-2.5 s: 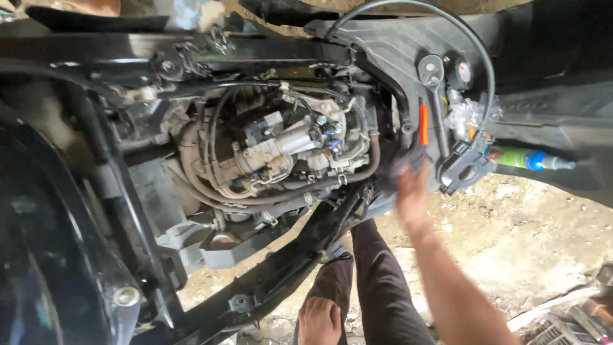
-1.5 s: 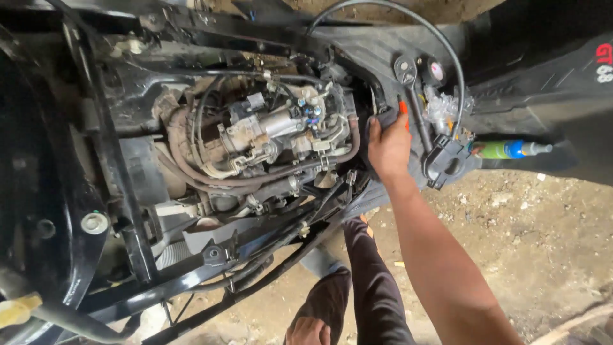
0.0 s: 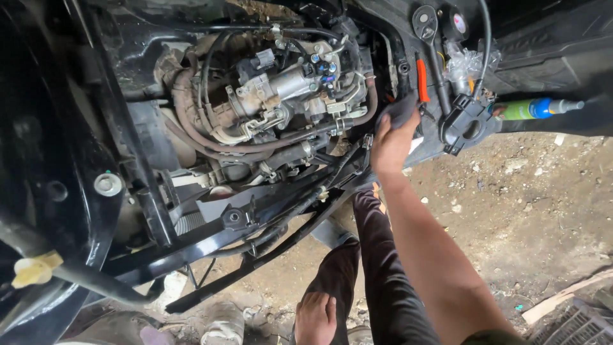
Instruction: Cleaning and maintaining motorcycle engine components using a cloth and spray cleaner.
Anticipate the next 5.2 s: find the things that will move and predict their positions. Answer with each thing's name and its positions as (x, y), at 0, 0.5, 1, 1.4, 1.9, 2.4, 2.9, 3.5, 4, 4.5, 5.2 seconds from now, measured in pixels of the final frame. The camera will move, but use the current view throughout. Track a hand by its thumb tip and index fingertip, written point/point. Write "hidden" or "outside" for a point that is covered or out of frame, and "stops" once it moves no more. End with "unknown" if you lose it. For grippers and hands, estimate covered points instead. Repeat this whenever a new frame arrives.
dark purple-gray cloth: (397, 112) (391, 168) (378, 185) (368, 171) (405, 85) (378, 85) (377, 48) (325, 47) (329, 50) (340, 22) (304, 37)
left hand: (332, 299)/(330, 305) (337, 300)/(333, 308) (352, 319)/(348, 328) (358, 316)/(354, 325) (362, 315)/(357, 320) (362, 313)/(358, 324) (360, 309)/(356, 319) (364, 299)/(362, 309) (365, 291)/(363, 300) (363, 290)/(363, 298) (355, 289)/(355, 300)
right hand: (388, 115)/(411, 105) (387, 167)/(400, 153) (380, 175)/(382, 163) (378, 173)/(372, 157) (403, 91)/(418, 75) (373, 90)/(387, 73) (376, 76)/(370, 53) (342, 61)/(318, 59) (357, 67)/(327, 56) (372, 36)/(354, 28) (319, 58)/(305, 46)

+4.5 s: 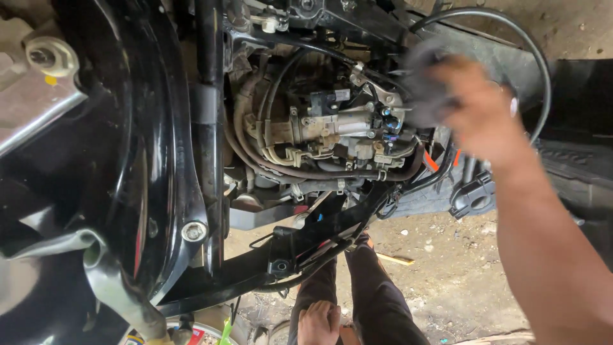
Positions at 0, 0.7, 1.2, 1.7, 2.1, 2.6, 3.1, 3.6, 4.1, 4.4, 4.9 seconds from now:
dark purple-gray cloth: (424, 82) (400, 106) (390, 121) (375, 117) (376, 118) (372, 115) (369, 112) (347, 92) (336, 128) (342, 125) (310, 147)
left hand: (337, 307)/(333, 313) (331, 305)/(327, 314) (332, 307)/(326, 314) (324, 311)/(320, 315) (321, 310)/(318, 314) (319, 310)/(313, 314) (317, 309)/(312, 311) (318, 307)/(312, 312) (320, 308)/(316, 313) stops
right hand: (450, 111)/(434, 93) (407, 135)/(395, 112) (353, 136)/(349, 141) (358, 150)/(340, 150) (339, 140)/(345, 139) (340, 158)/(336, 138) (332, 152)/(319, 146) (350, 107)/(336, 91) (290, 181)/(260, 161) (232, 120)/(249, 66) (250, 99)/(258, 76)

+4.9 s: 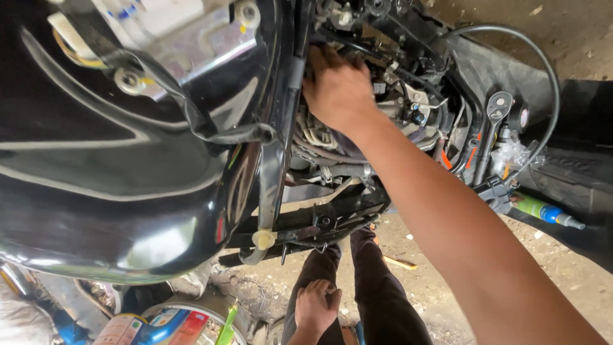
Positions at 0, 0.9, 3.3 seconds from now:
dark purple-gray cloth: (352, 129) (359, 146) hidden
right hand: (308, 83)/(314, 66) (316, 137)/(307, 129) unknown

